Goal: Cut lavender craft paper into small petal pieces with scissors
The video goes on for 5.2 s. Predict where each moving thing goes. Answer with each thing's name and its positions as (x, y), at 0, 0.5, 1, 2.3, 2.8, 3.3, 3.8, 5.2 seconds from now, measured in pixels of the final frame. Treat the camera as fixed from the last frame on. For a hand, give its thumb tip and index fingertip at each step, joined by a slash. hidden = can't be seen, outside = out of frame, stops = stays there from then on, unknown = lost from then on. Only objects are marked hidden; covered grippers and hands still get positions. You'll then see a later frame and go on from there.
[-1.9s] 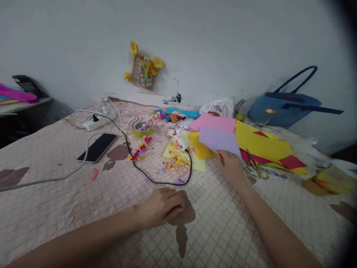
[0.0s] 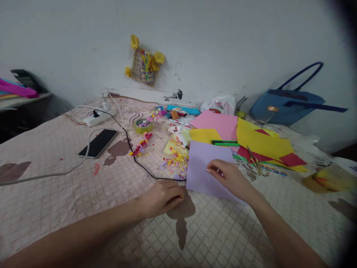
left hand: (182, 199)/(182, 202) (182, 188)/(182, 186) (184, 184)/(181, 187) (172, 174)/(171, 176) (173, 177)/(172, 180) (179, 189)/(179, 191) (187, 207)/(183, 208) (191, 212)/(191, 205)
right hand: (209, 170)/(208, 172) (196, 168)/(197, 173) (187, 179)/(184, 184) (202, 167)/(206, 174) (211, 167)/(210, 167) (214, 171)/(212, 168) (213, 163)/(217, 168) (205, 181)/(201, 179)

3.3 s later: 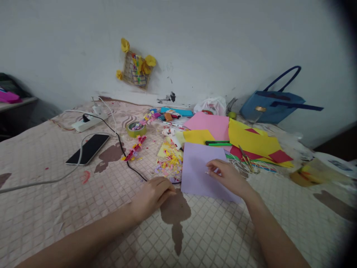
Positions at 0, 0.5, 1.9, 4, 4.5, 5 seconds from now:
lavender paper sheet: (206, 168) (206, 168) (209, 162) (198, 188) stops
left hand: (174, 193)/(174, 195) (183, 211)/(179, 212) (187, 216)/(186, 209) (169, 224)/(176, 216) (170, 225)/(175, 217) (166, 227)/(172, 218)
right hand: (208, 172)/(206, 169) (207, 164)/(211, 169) (199, 183)/(195, 181) unknown

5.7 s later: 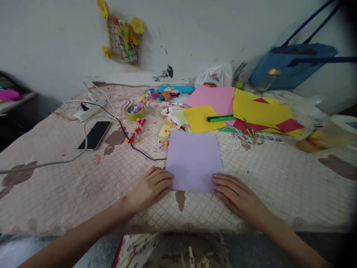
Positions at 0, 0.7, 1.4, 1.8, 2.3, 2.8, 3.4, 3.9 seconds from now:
left hand: (169, 190)/(174, 186) (169, 175)/(166, 178) (170, 175)/(164, 179) (169, 175)/(164, 179) (169, 176)/(164, 179) (167, 177)/(169, 168) (179, 189)/(192, 184) (178, 190)/(189, 183)
right hand: (221, 196)/(214, 191) (216, 180)/(218, 184) (216, 180)/(221, 186) (219, 180)/(223, 185) (220, 181)/(225, 186) (222, 180)/(223, 179) (216, 192)/(211, 184) (196, 208)/(191, 185)

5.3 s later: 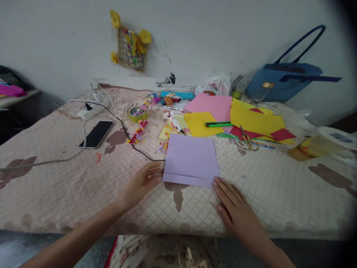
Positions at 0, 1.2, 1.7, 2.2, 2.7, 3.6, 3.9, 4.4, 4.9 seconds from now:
lavender paper sheet: (191, 159) (171, 158) stops
gold-handled scissors: (246, 138) (246, 139) (257, 123) (219, 132) (209, 136) (215, 169) (216, 175) (221, 181) (222, 182)
left hand: (161, 180)/(163, 167) (146, 175)/(149, 167) (174, 198)/(183, 192) (175, 191)/(183, 187) (172, 186)/(177, 184) (176, 174)/(179, 169) (179, 175)/(181, 172) (178, 174)/(181, 173) (188, 182)/(205, 180)
right hand: (218, 206)/(214, 185) (242, 136)/(254, 143) (250, 124)/(252, 122) (215, 134)/(216, 133) (206, 139)/(209, 138) (217, 174)/(219, 168) (224, 183)/(226, 179) (226, 190)/(228, 182) (225, 189)/(228, 183)

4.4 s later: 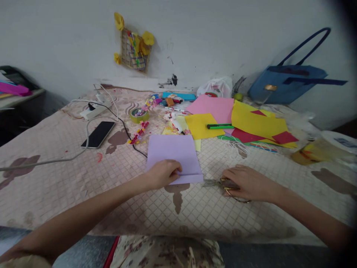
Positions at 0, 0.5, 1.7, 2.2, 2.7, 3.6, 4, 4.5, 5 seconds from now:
left hand: (178, 175)/(181, 174) (188, 183)/(205, 183) (189, 182)/(206, 179) stops

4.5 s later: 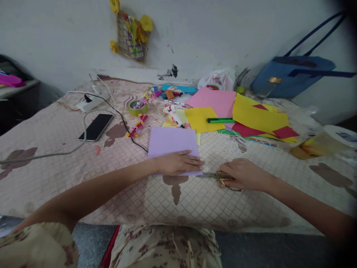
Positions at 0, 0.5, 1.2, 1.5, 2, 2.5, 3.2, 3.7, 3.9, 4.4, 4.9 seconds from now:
gold-handled scissors: (218, 176) (217, 176) (215, 177) (212, 177) (213, 177) (211, 177) (210, 176) (209, 176) stops
left hand: (188, 173)/(204, 173) (188, 174)/(204, 173) (189, 173)/(203, 172) (188, 173)/(204, 172) (188, 169)/(203, 168) (182, 170)/(196, 170) stops
right hand: (221, 183)/(226, 176) (219, 184)/(225, 177) (217, 185)/(222, 177) (215, 185)/(219, 177) (216, 184)/(220, 178) (214, 184)/(219, 177) (212, 185)/(217, 177) (214, 184)/(217, 177) (212, 185)/(216, 177) stops

